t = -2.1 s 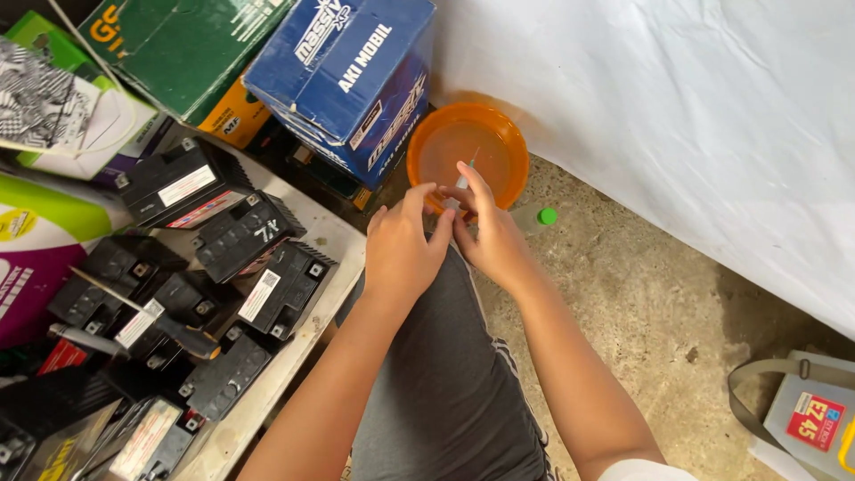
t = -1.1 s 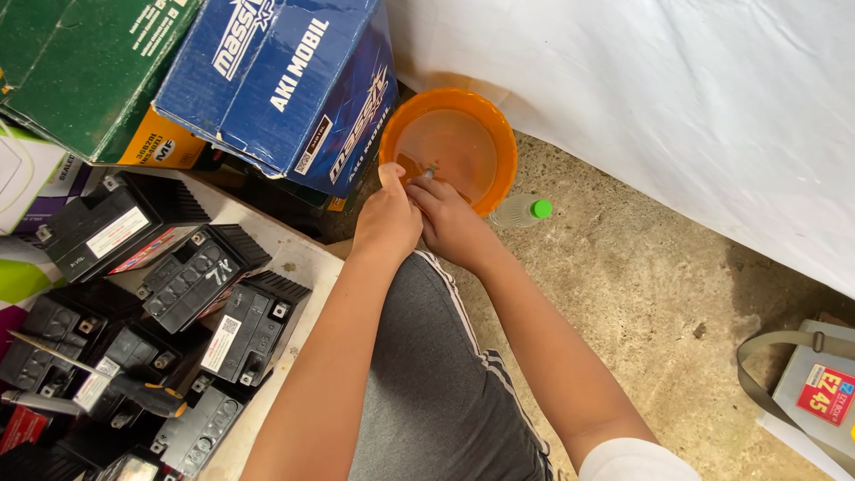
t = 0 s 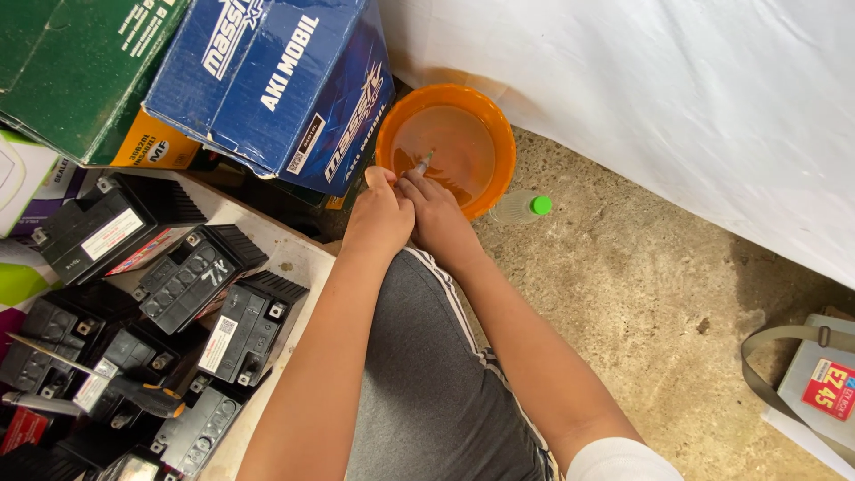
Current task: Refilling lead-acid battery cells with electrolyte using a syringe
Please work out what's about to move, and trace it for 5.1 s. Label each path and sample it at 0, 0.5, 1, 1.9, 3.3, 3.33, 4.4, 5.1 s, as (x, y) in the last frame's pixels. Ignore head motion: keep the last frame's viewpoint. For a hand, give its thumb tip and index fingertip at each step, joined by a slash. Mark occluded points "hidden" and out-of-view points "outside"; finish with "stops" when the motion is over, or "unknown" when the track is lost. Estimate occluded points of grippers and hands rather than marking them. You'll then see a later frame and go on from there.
clear plastic syringe with needle: (417, 172) (417, 167) (413, 167) (407, 174) (395, 186) stops
left hand: (399, 199)/(389, 181) (397, 189)/(392, 200) (397, 188)/(386, 199) (391, 192)/(383, 206) (381, 202)/(374, 216) stops
right hand: (403, 206)/(395, 180) (401, 193)/(394, 175) (401, 192)/(394, 174) (405, 192)/(395, 170) (405, 189)/(398, 166) stops

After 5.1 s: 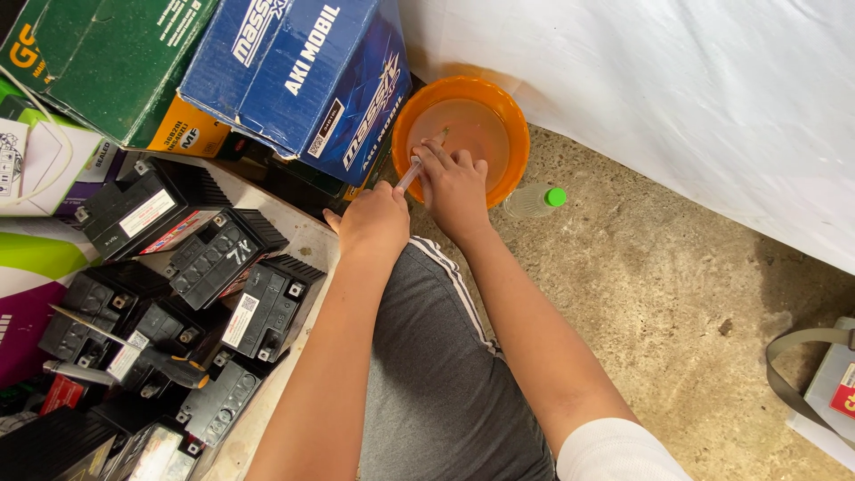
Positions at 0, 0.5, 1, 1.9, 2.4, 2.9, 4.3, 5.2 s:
clear plastic syringe with needle: (412, 172) (413, 173) (412, 172) outside outside outside outside outside
left hand: (396, 187)/(388, 203) (396, 189)/(389, 204) (398, 190)/(385, 197) outside outside outside outside outside
right hand: (422, 175)/(417, 150) (422, 176)/(418, 153) (419, 176)/(415, 153) outside outside outside outside outside

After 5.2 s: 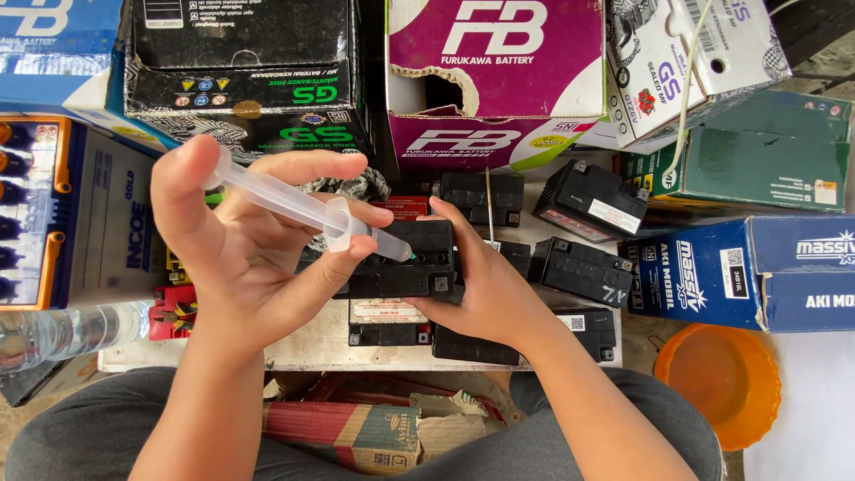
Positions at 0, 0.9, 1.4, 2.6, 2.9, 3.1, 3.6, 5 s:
clear plastic syringe with needle: (318, 215) (328, 224) (330, 224) (351, 214) (362, 203) (371, 218) (367, 211) (351, 203)
left hand: (360, 243)/(213, 155) (371, 236)/(220, 179) (369, 232)/(227, 180) (387, 245)/(252, 130) (388, 246)/(259, 123) (401, 256)/(263, 125) (400, 250)/(264, 130) (390, 236)/(290, 145)

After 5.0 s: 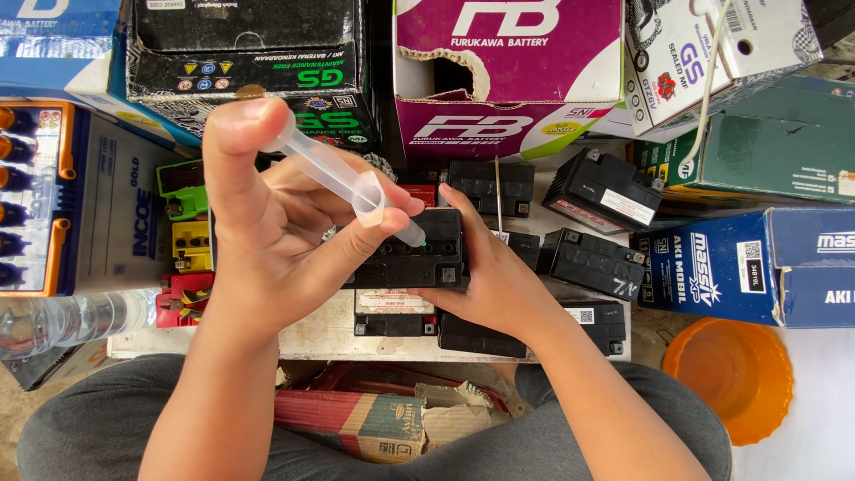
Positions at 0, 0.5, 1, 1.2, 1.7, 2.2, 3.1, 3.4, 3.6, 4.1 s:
clear plastic syringe with needle: (354, 188) (355, 189) (353, 186) (358, 187) (361, 188) (368, 190) (373, 194) stops
left hand: (395, 224)/(289, 125) (395, 222)/(296, 129) (392, 220)/(230, 88) (395, 222)/(297, 110) (397, 221)/(305, 121) (397, 218)/(314, 128) (401, 222)/(328, 141) stops

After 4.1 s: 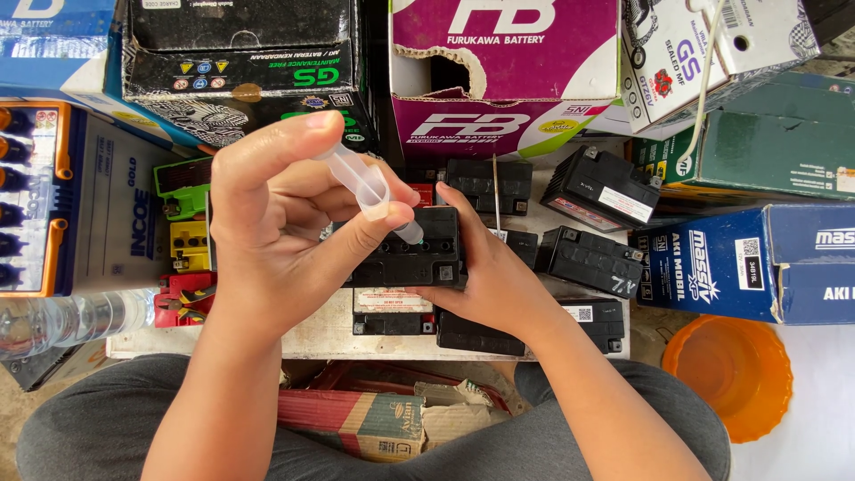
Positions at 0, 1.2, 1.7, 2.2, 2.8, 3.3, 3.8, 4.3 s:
left hand: (396, 217)/(326, 139) (402, 217)/(300, 78) (401, 208)/(336, 115) (400, 210)/(336, 126) (399, 209)/(341, 133) (398, 208)/(347, 136) (411, 211)/(327, 89) (405, 204)/(357, 126)

